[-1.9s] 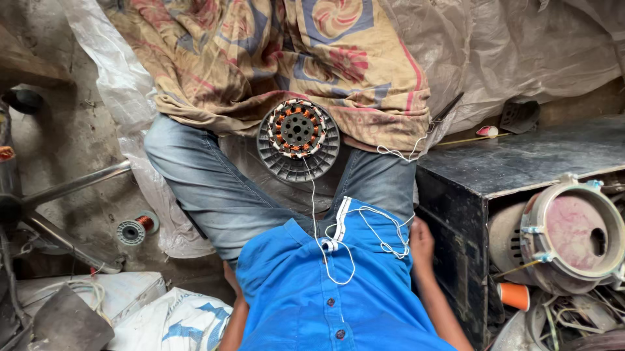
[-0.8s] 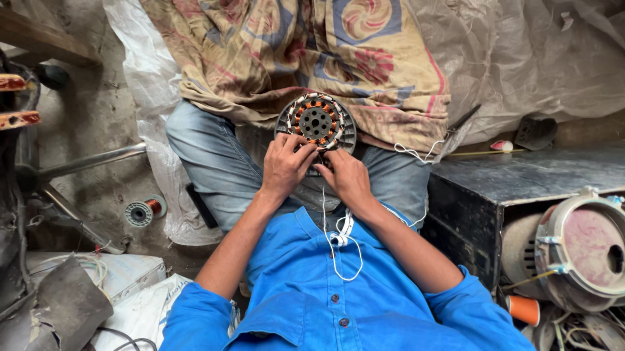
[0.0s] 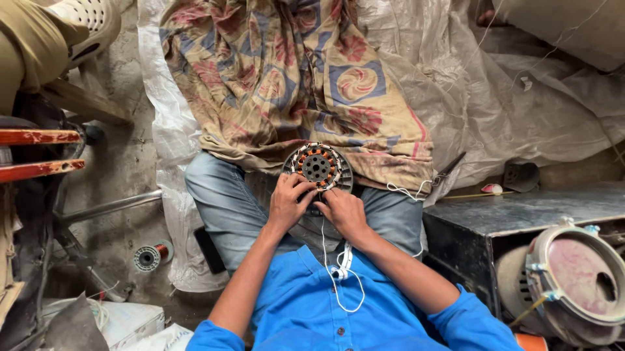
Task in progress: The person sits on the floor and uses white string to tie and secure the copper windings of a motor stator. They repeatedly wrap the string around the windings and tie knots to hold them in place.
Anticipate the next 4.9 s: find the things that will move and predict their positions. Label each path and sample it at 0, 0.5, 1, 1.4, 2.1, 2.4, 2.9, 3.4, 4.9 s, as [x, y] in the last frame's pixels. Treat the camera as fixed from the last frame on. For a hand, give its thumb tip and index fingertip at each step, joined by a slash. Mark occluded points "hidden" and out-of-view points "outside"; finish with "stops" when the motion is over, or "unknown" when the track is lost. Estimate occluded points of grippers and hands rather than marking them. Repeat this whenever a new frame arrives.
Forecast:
white string: [325, 259] [329, 260] [331, 253] [331, 256] [345, 240] [361, 198] [370, 242] [298, 163] [237, 170]
left hand: [315, 191]/[312, 185] [314, 196]/[314, 187] [315, 192]/[313, 186] [314, 192]/[314, 185] [315, 201]/[316, 188] [332, 222]/[337, 214] [316, 224]/[318, 192] [217, 173]/[208, 160] [308, 212]/[306, 181]
right hand: [317, 203]/[325, 197] [320, 201]/[326, 198] [318, 208]/[312, 209] [316, 207]/[313, 210] [336, 218]/[329, 216] [395, 189]/[392, 200] [318, 224]/[323, 220] [400, 158]/[395, 157] [325, 196]/[323, 191]

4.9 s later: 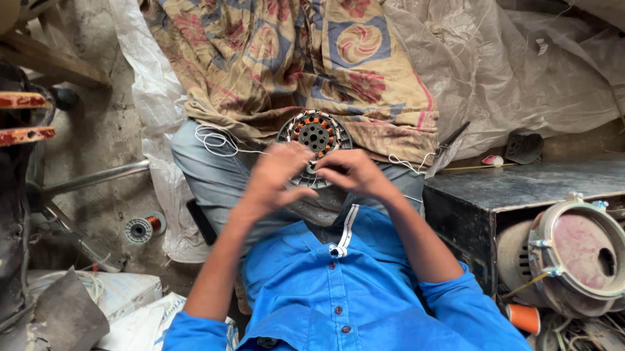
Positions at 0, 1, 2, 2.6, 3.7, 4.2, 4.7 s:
white string: [229, 147] [246, 143] [217, 149] [223, 143] stops
left hand: [306, 191]/[303, 158] [210, 141]/[221, 141] [297, 180]/[289, 150] [233, 156]/[207, 135] [316, 194]/[319, 174] [324, 196]/[327, 193] [299, 182]/[309, 187]
right hand: [323, 174]/[321, 169] [359, 159]/[359, 153] [328, 183]/[330, 179] [359, 162]/[359, 157] [358, 171]/[358, 168] [329, 187]/[330, 179] [346, 190]/[347, 187]

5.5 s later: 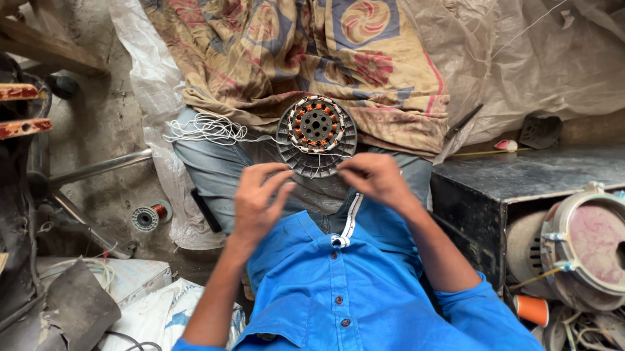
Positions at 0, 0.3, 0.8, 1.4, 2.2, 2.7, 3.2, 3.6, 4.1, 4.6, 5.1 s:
left hand: [295, 184]/[291, 169] [326, 169]/[326, 162] [337, 176]/[335, 163] [325, 171]/[322, 169] [306, 154]/[307, 148] [318, 207]/[313, 203] [326, 163]/[315, 161] [324, 176]/[319, 171] [333, 211]/[337, 205] [316, 178]/[320, 180] [295, 154]/[304, 164]
right hand: [343, 172]/[342, 166] [341, 166]/[343, 162] [344, 165]/[346, 161] [331, 141]/[332, 135] [328, 142]/[327, 136] [324, 132]/[324, 127] [322, 139]/[322, 132] [330, 151]/[333, 129] [319, 213]/[302, 201] [341, 180]/[326, 170] [464, 123]/[456, 136]

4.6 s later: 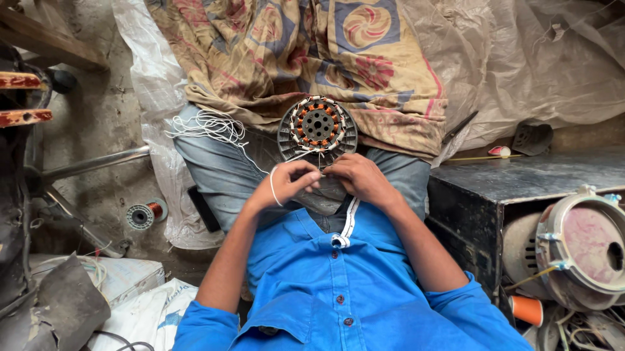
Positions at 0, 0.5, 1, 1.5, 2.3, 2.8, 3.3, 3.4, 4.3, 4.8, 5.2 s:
white string: [217, 128] [214, 128] [212, 132] [216, 129] [371, 143] [319, 149] [374, 142] [336, 149] [383, 129] [377, 139] [412, 142]
left hand: [315, 177]/[319, 179] [295, 152]/[303, 163] [297, 143]/[306, 140] [300, 147]/[302, 137] [305, 147]/[306, 138] [310, 145]/[312, 138] [309, 147]/[309, 139] [309, 146]/[310, 137] [309, 147]/[313, 140] stops
right hand: [339, 179]/[325, 169] [462, 123]/[454, 137] [337, 158]/[351, 146] [515, 103]/[537, 93] [557, 119]/[568, 114] [335, 156]/[341, 150] [419, 108]/[433, 100] [345, 157]/[352, 141] [331, 161]/[337, 142] [334, 164]/[333, 156] [527, 116]/[536, 97]

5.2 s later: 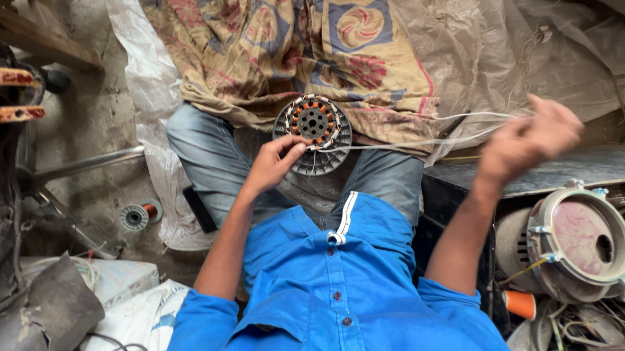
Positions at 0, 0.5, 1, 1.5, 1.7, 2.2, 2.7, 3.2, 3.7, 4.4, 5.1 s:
white string: [410, 144] [390, 148] [371, 134] [361, 147] [355, 148] [373, 142] [368, 145] [365, 145] [377, 138] [385, 137] [362, 151]
left hand: [304, 148]/[309, 145] [306, 154]/[313, 150] [306, 155]/[315, 152] [310, 162]/[316, 152] [310, 156]/[317, 149] [305, 122]/[309, 109] [313, 156]/[316, 150] [309, 158]/[316, 150] stops
right hand: [523, 118]/[532, 99] [341, 154]/[347, 150] [401, 121]/[401, 117] [363, 150]/[367, 144] [354, 156]/[354, 144] [329, 163]/[330, 156] [331, 171]/[331, 164] [331, 167]/[329, 162] [321, 136]/[325, 133] [318, 136]/[326, 126] [330, 196]/[338, 190]

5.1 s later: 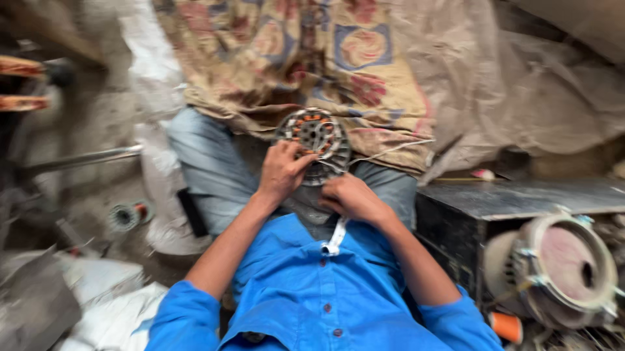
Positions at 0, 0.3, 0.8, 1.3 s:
white string: [359, 160] [370, 156] [323, 213] [373, 221]
right hand: [325, 202]/[333, 196] [325, 166]/[335, 163] [332, 232]/[335, 228] [319, 173]/[321, 168]

